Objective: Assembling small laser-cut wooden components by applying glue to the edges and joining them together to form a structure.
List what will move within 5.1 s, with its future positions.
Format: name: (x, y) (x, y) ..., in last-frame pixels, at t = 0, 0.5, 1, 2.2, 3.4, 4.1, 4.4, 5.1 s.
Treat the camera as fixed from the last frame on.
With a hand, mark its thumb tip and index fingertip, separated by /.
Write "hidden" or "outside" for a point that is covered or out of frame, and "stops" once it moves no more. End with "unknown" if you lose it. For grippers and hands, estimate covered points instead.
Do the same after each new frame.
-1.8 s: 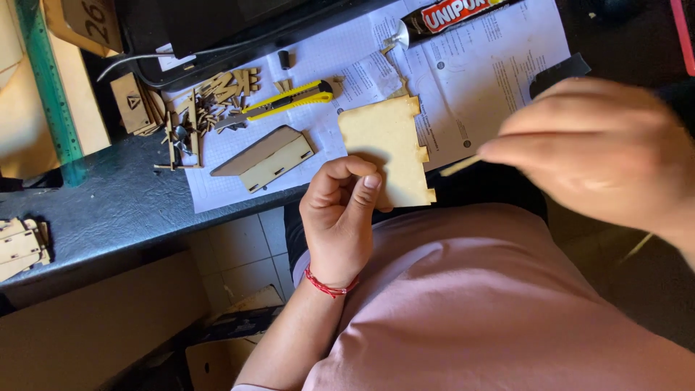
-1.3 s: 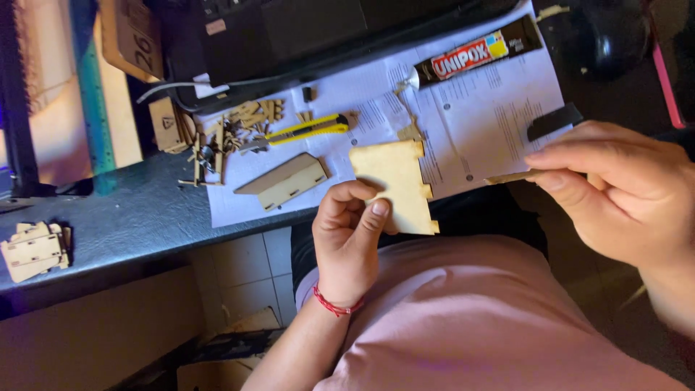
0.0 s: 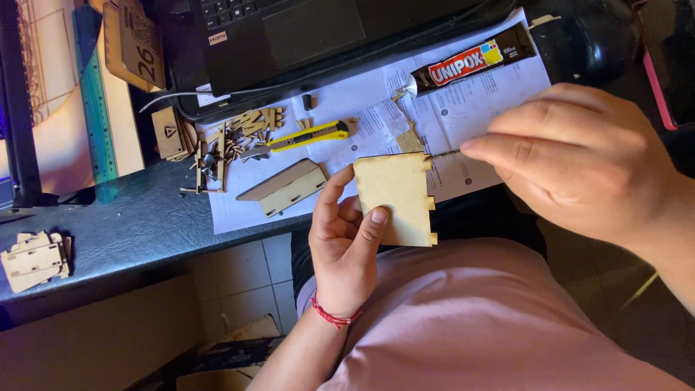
tabbed wooden panel engraved 656: (394, 200) (393, 197) (392, 196) (383, 194) (341, 212) (348, 201) (347, 200) (340, 204)
thin wooden applicator stick: (448, 153) (457, 178) (458, 184) (506, 187) (406, 59) (410, 105) (403, 107) (397, 113)
left hand: (379, 213)/(352, 171) (377, 210)/(350, 169) (377, 210)/(351, 168) (372, 224)/(360, 213) (334, 235)/(323, 229) (340, 223)/(330, 217) (340, 221)/(330, 214) (333, 227)/(322, 220)
right hand: (484, 137)/(471, 143) (495, 167)/(483, 162) (496, 182)/(482, 179) (542, 178)/(530, 171) (428, 62)/(415, 57) (441, 107)/(416, 103) (421, 112)/(408, 111) (432, 111)/(408, 114)

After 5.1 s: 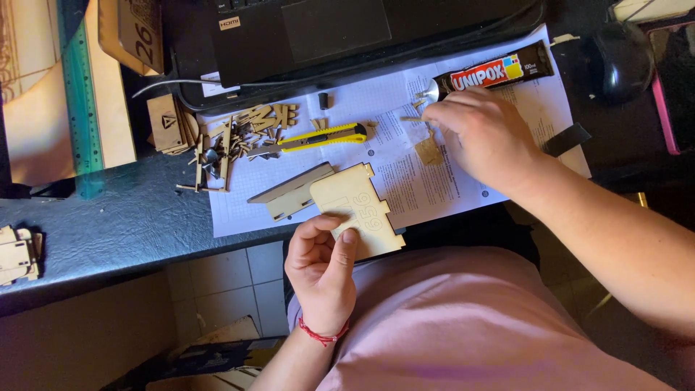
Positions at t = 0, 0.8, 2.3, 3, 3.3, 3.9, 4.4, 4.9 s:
tabbed wooden panel engraved 656: (356, 211) (355, 215) (355, 216) (371, 215) (375, 217) (378, 218) stops
thin wooden applicator stick: (414, 118) (420, 112) (422, 121) (435, 208) (432, 212) (430, 215) (427, 215) (444, 205)
left hand: (348, 235)/(336, 226) (347, 238)/(334, 230) (348, 238)/(335, 230) (366, 236)/(353, 227) (371, 239)/(358, 231) stops
right hand: (450, 119)/(426, 120) (441, 113)/(429, 115) (442, 116)/(428, 128) (465, 203)/(445, 199) (460, 207)/(442, 203) (459, 206)/(445, 201) (458, 201)/(444, 203) (462, 198)/(455, 196)

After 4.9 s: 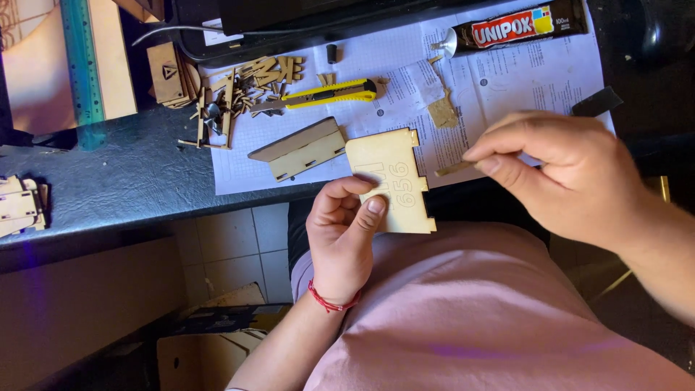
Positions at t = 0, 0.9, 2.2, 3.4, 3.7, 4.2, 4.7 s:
tabbed wooden panel engraved 656: (389, 181) (392, 182) (407, 190) (403, 187) (394, 178) (399, 173) (401, 174)
thin wooden applicator stick: (457, 167) (442, 173) (440, 188) (495, 167) (488, 187) (475, 222) (473, 218)
left hand: (380, 204)/(366, 192) (384, 204)/(371, 194) (390, 207)/(381, 195) (392, 208)/(379, 202) (376, 196)/(366, 189) (387, 198)/(374, 188) (391, 200)/(378, 191)
right hand: (478, 160)/(470, 158) (468, 150)/(459, 154) (451, 168)/(448, 167) (534, 135)/(521, 140) (608, 129)/(591, 122) (506, 213)/(501, 210) (505, 206)/(497, 213)

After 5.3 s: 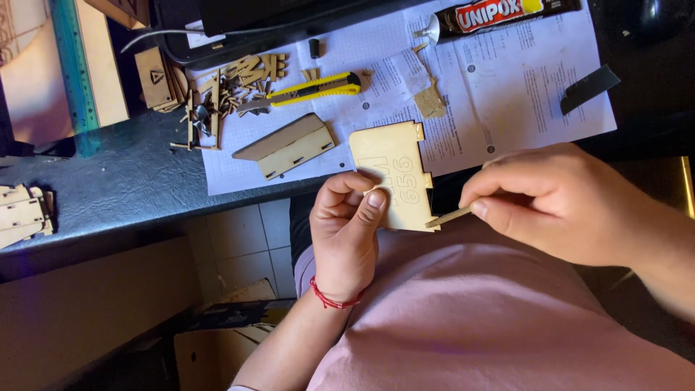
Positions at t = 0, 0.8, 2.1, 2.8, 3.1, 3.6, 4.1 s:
tabbed wooden panel engraved 656: (393, 176) (372, 173) (362, 181) (359, 184) (357, 185) (363, 188) (373, 179)
thin wooden applicator stick: (451, 216) (476, 2) (446, 60) (432, 83) (429, 81) (451, 46) outside
left hand: (379, 198)/(367, 187) (358, 192)/(349, 184) (351, 202)/(339, 193) (348, 203)/(337, 195) (347, 205)/(335, 197) (350, 202)/(342, 197) (360, 197)/(353, 192)
right hand: (479, 205)/(467, 206) (478, 6)/outside (475, 59)/(461, 47) (447, 95)/(445, 95) (443, 95)/(440, 92) (483, 36)/(474, 42) outside

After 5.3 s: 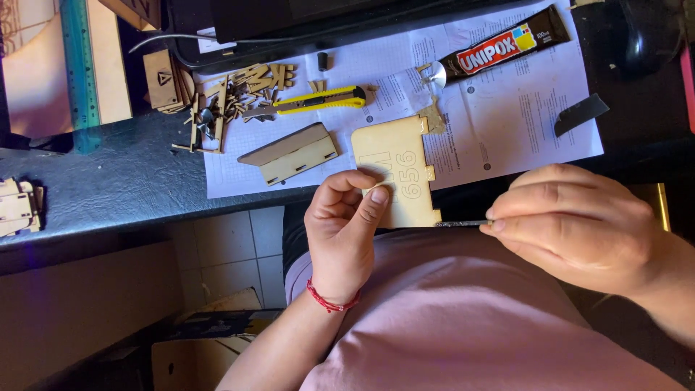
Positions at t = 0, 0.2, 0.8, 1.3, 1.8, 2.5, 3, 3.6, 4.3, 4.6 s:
tabbed wooden panel engraved 656: (394, 173) (396, 174) (399, 178) (406, 182) (410, 187) (416, 191) (416, 192) (416, 194) (420, 199) (429, 211)
thin wooden applicator stick: (465, 224) (465, 210) (477, 197) (479, 186) (491, 159) (504, 150) (498, 161) (503, 156) (509, 175) (482, 183)
left hand: (383, 194)/(371, 186) (384, 194)/(373, 186) (388, 200)/(376, 192) (393, 203)/(382, 196) (399, 207)/(387, 198) (404, 210)/(395, 207) (403, 211)/(393, 208) (404, 212)/(395, 208) (404, 211)/(396, 204) (414, 217)/(408, 211)
right hand: (484, 230)/(495, 225) (484, 217)/(499, 216) (498, 202)/(519, 202) (502, 194)/(515, 190) (513, 162)/(541, 168) (524, 158)/(540, 161) (525, 159)/(534, 161) (523, 157)/(546, 162) (519, 174)/(561, 173) (498, 188)/(529, 187)

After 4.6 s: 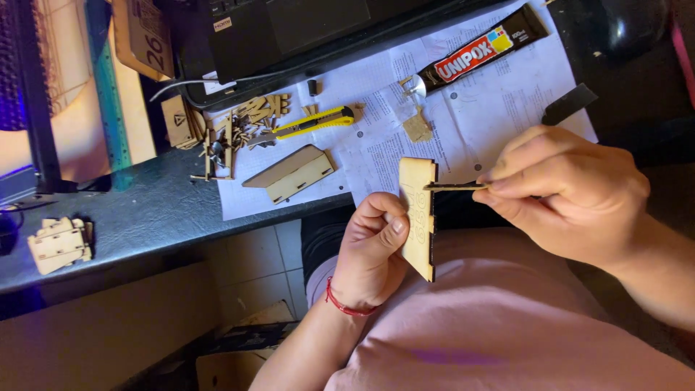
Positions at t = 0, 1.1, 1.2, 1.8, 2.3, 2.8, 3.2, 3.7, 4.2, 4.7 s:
tabbed wooden panel engraved 656: (418, 216) (421, 223) (422, 226) (426, 227) (427, 230) (430, 231) (434, 231) (427, 230) (433, 230) (434, 228)
thin wooden applicator stick: (456, 187) (460, 191) (460, 196) (473, 198) (474, 211) (479, 207) (471, 204) (481, 207) (472, 203) (477, 224)
left hand: (404, 223)/(399, 217) (409, 227)/(405, 206) (410, 229)/(407, 206) (416, 230)/(413, 200) (419, 235)/(418, 200) (421, 231)/(422, 202) (424, 233)/(424, 202) (419, 234)/(415, 197) stops
right hand: (473, 189)/(499, 187) (483, 190)/(487, 184) (484, 197)/(488, 188) (501, 198)/(503, 194) (505, 214)/(501, 214) (500, 222)/(500, 217) (488, 221)/(491, 213) (509, 220)/(507, 212) (493, 209)/(499, 194) (499, 233)/(501, 214)

